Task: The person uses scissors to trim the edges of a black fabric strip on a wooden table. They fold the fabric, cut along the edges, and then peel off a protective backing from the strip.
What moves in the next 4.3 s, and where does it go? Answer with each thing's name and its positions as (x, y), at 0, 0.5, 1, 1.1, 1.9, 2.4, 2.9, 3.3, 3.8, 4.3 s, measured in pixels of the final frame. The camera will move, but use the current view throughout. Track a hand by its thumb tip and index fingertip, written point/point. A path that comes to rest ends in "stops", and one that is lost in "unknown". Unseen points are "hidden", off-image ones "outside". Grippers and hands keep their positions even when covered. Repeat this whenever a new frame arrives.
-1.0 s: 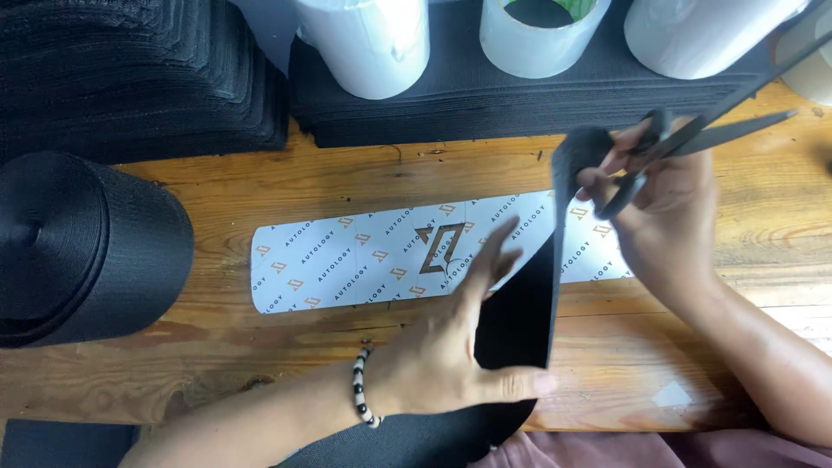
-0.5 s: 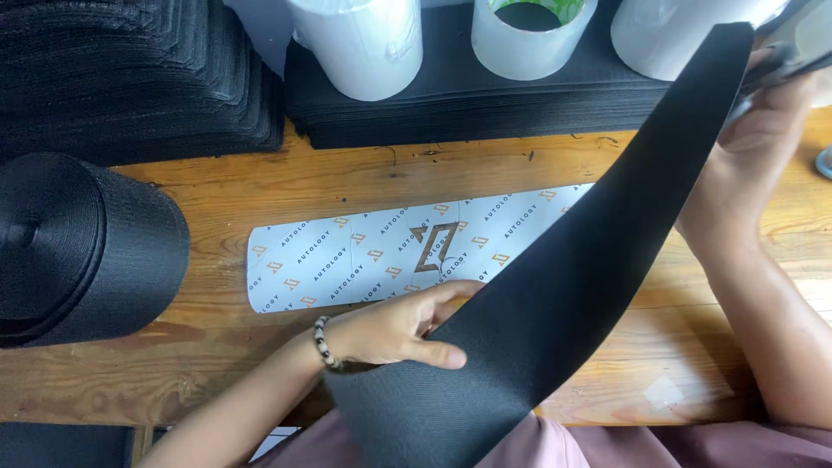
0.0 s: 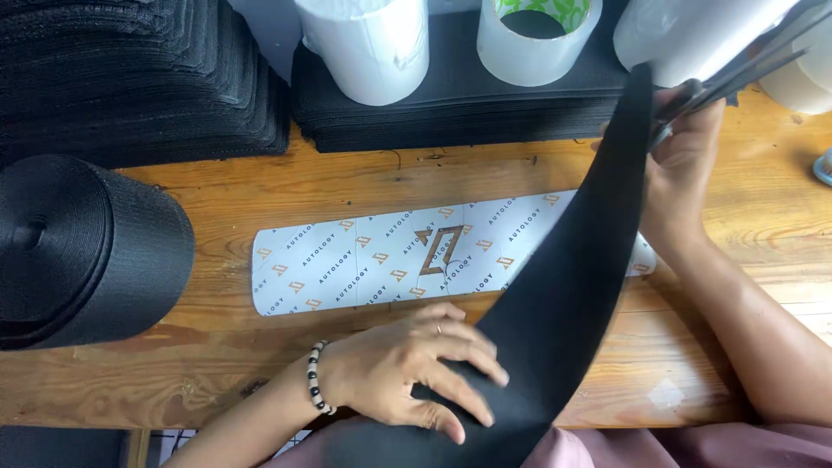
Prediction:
black fabric strip: (559, 312) (539, 317) (526, 322) (527, 316) (551, 317) (603, 280) (544, 264) (491, 292) (451, 331) (447, 307)
black-handled scissors: (709, 88) (651, 106) (637, 111) (635, 112) (692, 91) (679, 86) (680, 104) (639, 154) (533, 215) (542, 210)
left hand: (462, 443)/(485, 425) outside/(485, 370) (443, 349)/(460, 343) (441, 340)/(460, 337) (435, 377)/(465, 349) (469, 387)/(550, 363) (466, 362)/(482, 307) (466, 306)/(434, 215) (462, 222)/(460, 207) (444, 212)/(448, 195)
right hand: (614, 123)/(664, 109) (606, 135)/(635, 112) (593, 137)/(626, 114) (594, 138)/(626, 117) (672, 126)/(706, 96) (673, 127)/(697, 86) (655, 117)/(700, 104) (593, 156)/(632, 138) (506, 218)/(528, 192) (516, 253)/(535, 223)

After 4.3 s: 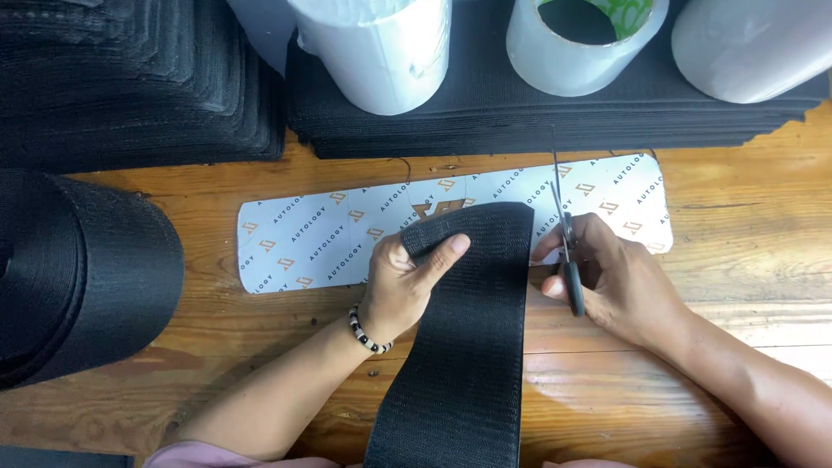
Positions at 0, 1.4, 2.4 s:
black-handled scissors: (567, 237) (552, 245) (551, 244)
left hand: (460, 243)/(464, 222) (466, 250)/(473, 244) (467, 249)/(474, 248)
right hand: (537, 285)/(557, 248) (542, 299)/(580, 268) (541, 298)/(579, 264)

